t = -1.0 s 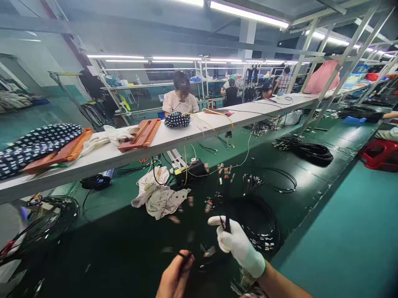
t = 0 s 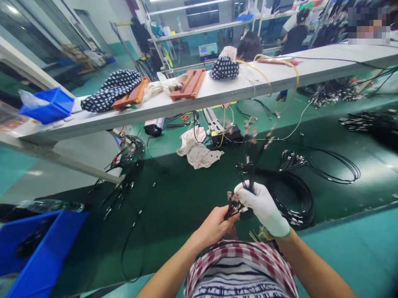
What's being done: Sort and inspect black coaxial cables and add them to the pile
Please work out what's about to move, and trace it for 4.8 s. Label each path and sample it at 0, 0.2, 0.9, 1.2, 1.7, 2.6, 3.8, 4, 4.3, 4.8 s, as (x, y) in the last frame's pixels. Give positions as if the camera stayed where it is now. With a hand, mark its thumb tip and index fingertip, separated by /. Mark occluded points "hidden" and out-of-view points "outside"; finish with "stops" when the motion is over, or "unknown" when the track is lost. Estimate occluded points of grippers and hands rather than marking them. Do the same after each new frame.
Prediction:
thick bundle of black coaxial cables: (244, 203) (243, 201) (239, 204) (239, 202) (234, 204) (236, 221) (236, 218) (233, 215) (227, 205) (238, 207)
left hand: (239, 213)/(237, 222) (239, 211)/(237, 221) (237, 213)/(235, 222) (238, 215)/(235, 225) (237, 212)/(229, 223) (224, 173)/(226, 164) (243, 192)/(244, 199) (232, 183)/(234, 191) (224, 180)/(227, 189) (221, 204)/(232, 202)
right hand: (238, 190)/(234, 191) (236, 192)/(231, 186) (229, 202)/(230, 200) (227, 203)/(228, 199) (226, 211)/(227, 201) (249, 187)/(242, 205) (230, 171)/(232, 170) (232, 184)/(228, 178) (230, 211)/(227, 205) (228, 210)/(225, 205)

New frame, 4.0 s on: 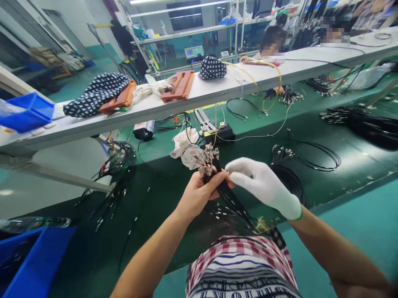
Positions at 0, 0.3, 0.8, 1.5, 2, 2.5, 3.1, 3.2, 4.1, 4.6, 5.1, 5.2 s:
thick bundle of black coaxial cables: (231, 203) (225, 195) (236, 197) (212, 206) (206, 219) (270, 187) (284, 198) (284, 198) hidden hidden hidden hidden
thin bunch of black coaxial cables: (323, 156) (323, 156) (323, 156) (323, 156) (323, 156) (323, 156) (323, 156) (323, 156) (330, 157) (341, 163) (272, 183) (257, 189)
left hand: (229, 174)/(231, 182) (221, 172)/(224, 180) (220, 195)/(229, 192) (193, 178)/(198, 187) (178, 174)/(179, 163) (295, 143)/(293, 153) (275, 175)/(269, 166) (273, 175)/(266, 166) (269, 176)/(267, 165) (286, 175)/(276, 160) (245, 160)/(238, 165) (237, 169)/(231, 174)
right hand: (229, 175)/(225, 170) (228, 202)/(225, 197) (227, 201)/(224, 197) (224, 224)/(223, 212) (231, 193)/(225, 202) (248, 192)/(252, 201) (280, 165)/(278, 172) (282, 168)/(280, 171) (293, 147)/(295, 143) (330, 141)/(323, 142) (265, 192)/(258, 192) (252, 194)/(249, 200)

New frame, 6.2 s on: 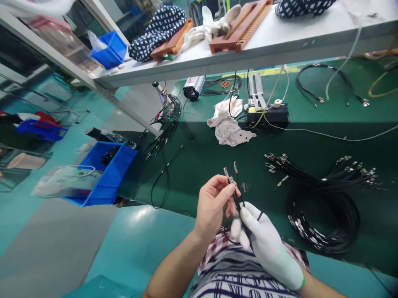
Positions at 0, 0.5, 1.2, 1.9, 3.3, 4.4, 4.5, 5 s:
thin bunch of black coaxial cables: (244, 217) (246, 217) (236, 229) (221, 212) (219, 214) (222, 224) (226, 225) (237, 224)
single black coaxial cable: (153, 189) (153, 189) (153, 189) (153, 189) (197, 205) (198, 207) (197, 208) (199, 215)
left hand: (236, 183)/(232, 187) (230, 180)/(230, 180) (211, 183)/(213, 191) (171, 182)/(168, 182) (180, 182)/(178, 184) (211, 170)/(205, 163) (216, 166)/(211, 160) (211, 183)/(213, 177)
right hand: (238, 207)/(236, 219) (242, 198)/(237, 206) (250, 179)/(247, 180) (250, 177)/(258, 172) (245, 185)/(244, 184) (243, 186)/(240, 183) (242, 187)/(239, 184) (249, 196)/(246, 193)

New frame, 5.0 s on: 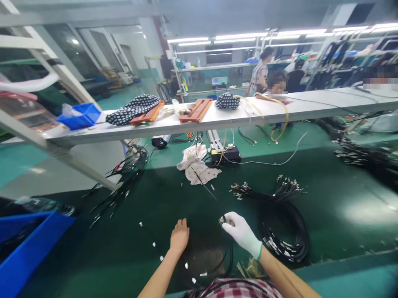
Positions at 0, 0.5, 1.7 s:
thin bunch of black coaxial cables: (221, 263) (221, 263) (239, 241)
single black coaxial cable: (177, 272) (175, 265) (186, 268)
left hand: (187, 229)/(188, 222) (183, 224)/(177, 218) (245, 211)/(247, 219)
right hand: (225, 225)/(222, 223) (230, 221)/(228, 221) (241, 204)/(241, 212)

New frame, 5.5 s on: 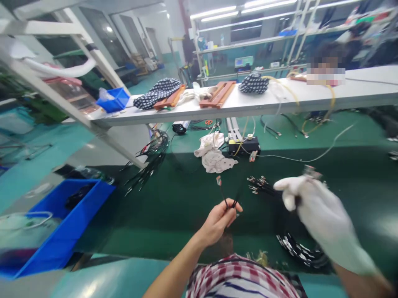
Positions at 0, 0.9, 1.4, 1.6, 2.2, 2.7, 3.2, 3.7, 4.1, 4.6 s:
thin bunch of black coaxial cables: (231, 205) (252, 218) (253, 219) (251, 218) (248, 217) (265, 225) (282, 236) (243, 227) (240, 235) (249, 238)
left hand: (236, 208)/(241, 211) (248, 223)/(248, 224) (231, 225)/(236, 223) (222, 225)/(224, 225) (241, 224)/(240, 230) (268, 238)/(264, 219) (293, 256)/(284, 251) (246, 212)/(241, 212) (238, 211)/(234, 215) (239, 216)/(240, 209)
right hand: (294, 181)/(282, 187) (256, 206)/(250, 209) (278, 194)/(264, 199) (298, 186)/(281, 190) (286, 194)/(276, 184) (286, 156)/(292, 164) (275, 152)/(280, 158) (252, 217)/(245, 220) (258, 213)/(251, 217) (258, 218)/(250, 224)

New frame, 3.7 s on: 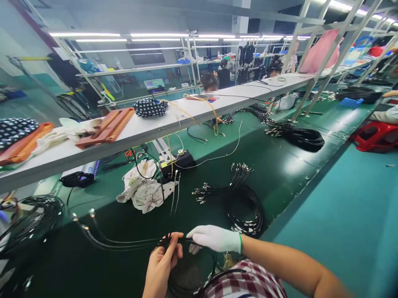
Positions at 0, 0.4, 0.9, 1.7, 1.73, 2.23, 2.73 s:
thin bunch of black coaxial cables: (185, 252) (187, 263) (195, 258) (241, 206) (243, 203) (244, 205) hidden
left hand: (180, 236)/(182, 236) (173, 241)/(177, 245) (180, 244)/(183, 233) (230, 198)/(228, 198) (232, 195)/(231, 194) (233, 197)/(228, 188) (232, 197)/(228, 187)
right hand: (190, 235)/(187, 243) (199, 224)/(195, 233) (194, 232)/(191, 244) (256, 203)/(251, 208) (258, 201)/(253, 205) (255, 200)/(255, 195) (248, 200)/(247, 193)

